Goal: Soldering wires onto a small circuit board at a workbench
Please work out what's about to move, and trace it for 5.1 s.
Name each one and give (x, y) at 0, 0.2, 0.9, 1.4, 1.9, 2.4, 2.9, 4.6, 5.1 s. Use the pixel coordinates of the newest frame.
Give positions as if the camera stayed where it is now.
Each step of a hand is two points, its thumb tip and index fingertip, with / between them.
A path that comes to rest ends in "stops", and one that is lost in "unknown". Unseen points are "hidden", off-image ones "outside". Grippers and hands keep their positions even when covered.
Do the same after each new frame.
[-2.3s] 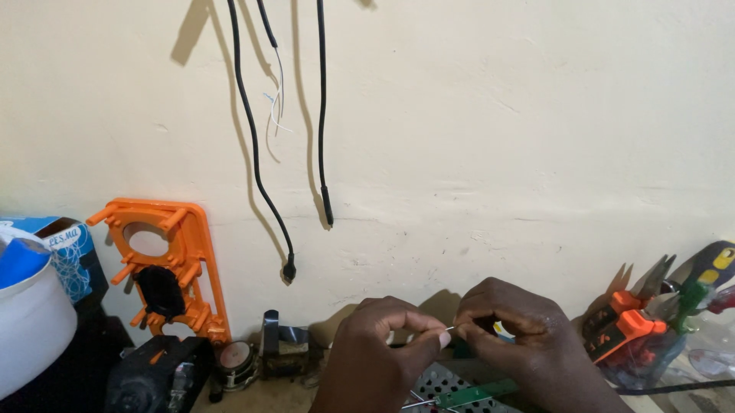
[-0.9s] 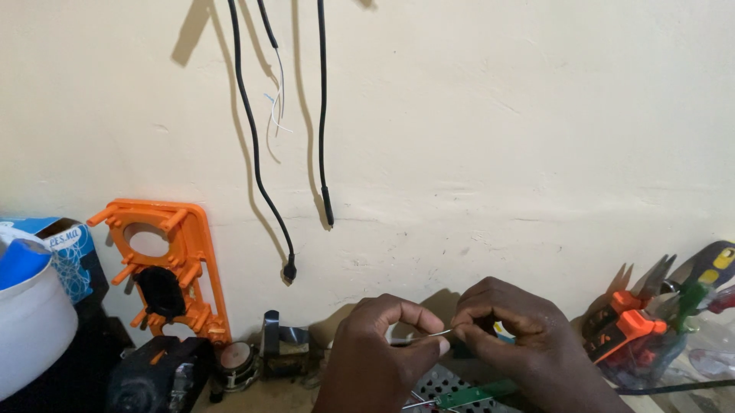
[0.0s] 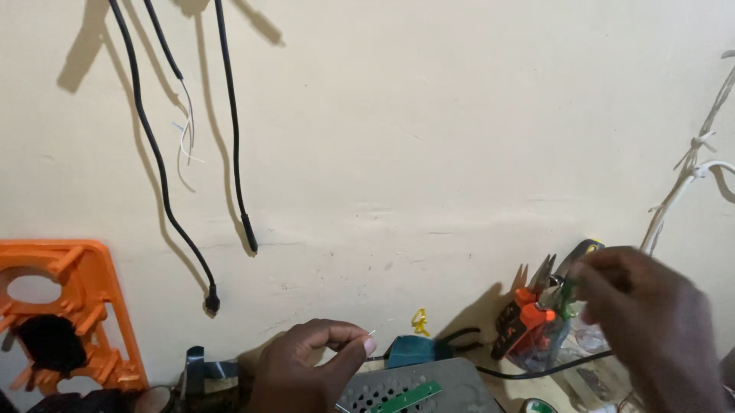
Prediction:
thin white wire: (370, 336) (371, 333) (329, 367) (352, 319) (345, 320) (366, 331) (329, 322) (336, 327) hidden
small metal scissors: hidden hidden (477, 251) (387, 317) (363, 348) (374, 354) (387, 354) (388, 338) outside
left hand: (368, 338)/(371, 345) (368, 337)/(370, 344) (349, 324)/(369, 322) (349, 318)/(352, 328) (343, 323)/(350, 326) (358, 339)/(366, 340) (329, 321)/(324, 340) (346, 324)/(342, 344) unknown
right hand: (567, 273)/(558, 283) (586, 283)/(580, 282) (515, 250)/(516, 246) (399, 313)/(394, 311) (389, 340)/(372, 343) (386, 362)/(368, 344) (398, 368)/(361, 341) (414, 349)/(377, 326) (211, 406)/outside

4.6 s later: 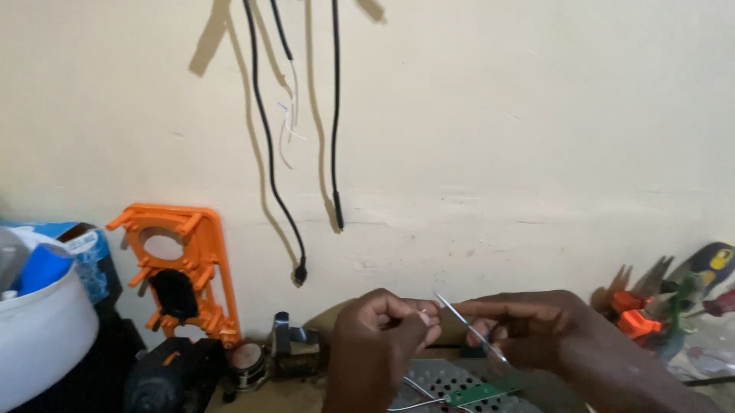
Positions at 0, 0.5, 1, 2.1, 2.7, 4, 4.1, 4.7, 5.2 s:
thin white wire: (421, 310) hidden hidden (371, 385) (404, 390) (397, 384) (401, 385) (442, 385) (441, 385)
small metal scissors: (471, 328) (277, 365) outside stops
coil of solder wire: hidden hidden hidden (315, 361) (445, 331) (416, 301) (419, 305) (445, 349) (450, 348)
right hand: (500, 342)/(458, 314) (311, 366)/(259, 371) (305, 324)/(286, 341) (329, 339)/(333, 341) (448, 319)/(440, 317) outside/(19, 162) (49, 143)/(97, 155) (573, 236)/(560, 264) (554, 263)/(551, 276)

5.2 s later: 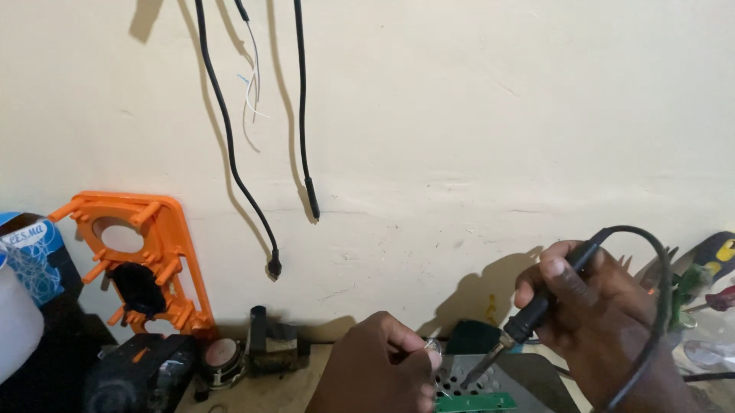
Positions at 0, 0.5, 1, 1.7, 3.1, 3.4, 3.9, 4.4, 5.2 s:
thin white wire: (423, 386) (423, 385) (413, 399) (418, 401) hidden hidden hidden hidden hidden
coil of solder wire: (433, 345) (410, 348) (402, 359) (404, 367) stops
black soldering iron: (537, 307) (532, 316) (529, 322) (527, 325) (527, 327) (525, 328) stops
left hand: (431, 353)/(424, 368) (413, 362)/(423, 358) (411, 369)/(402, 375) (411, 377)/(403, 376) (412, 375)/(404, 376) (411, 377)/(404, 376) (416, 381)/(407, 375) (414, 383)/(402, 378) (415, 380)/(402, 380)
right hand: (547, 253)/(544, 267) (547, 264)/(539, 274) (546, 280)/(538, 278) (537, 283)/(533, 284) (528, 285)/(531, 295) (524, 288)/(528, 302) (518, 296)/(517, 316) (522, 291)/(516, 314) (526, 293)/(519, 313)

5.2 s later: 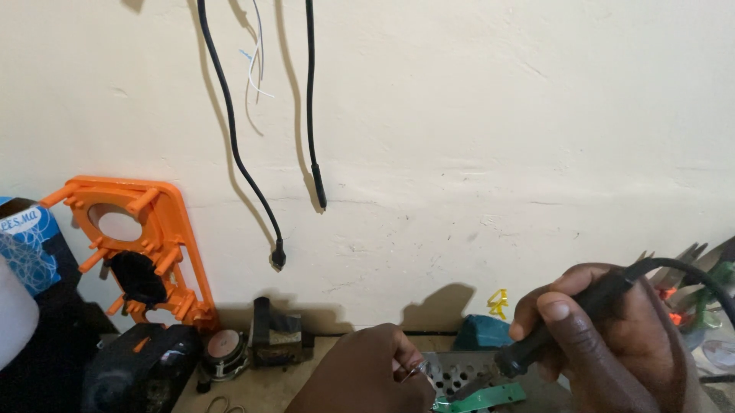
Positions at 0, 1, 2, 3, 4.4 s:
coil of solder wire: (415, 369) (415, 369) (416, 364) (415, 344) (395, 374)
black soldering iron: (548, 334) (547, 334) (547, 339) (569, 321) (568, 316)
left hand: (428, 381)/(413, 380) (426, 382)/(415, 378) (427, 375)/(418, 376) (427, 352)/(424, 359) (424, 335)/(378, 376)
right hand: (553, 293)/(544, 313) (553, 298)/(545, 307) (562, 308)/(552, 301) (595, 290)/(593, 286) (573, 284)/(585, 279)

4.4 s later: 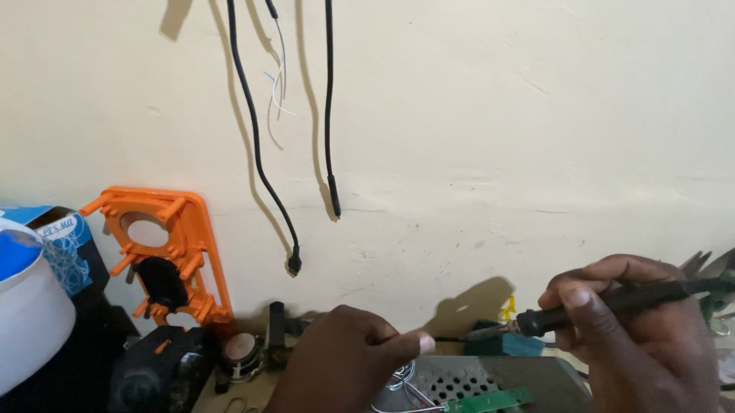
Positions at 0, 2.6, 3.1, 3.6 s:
left hand: (430, 335)/(386, 374) (341, 346)/(408, 367) (221, 388)/outside (309, 312)/(339, 330)

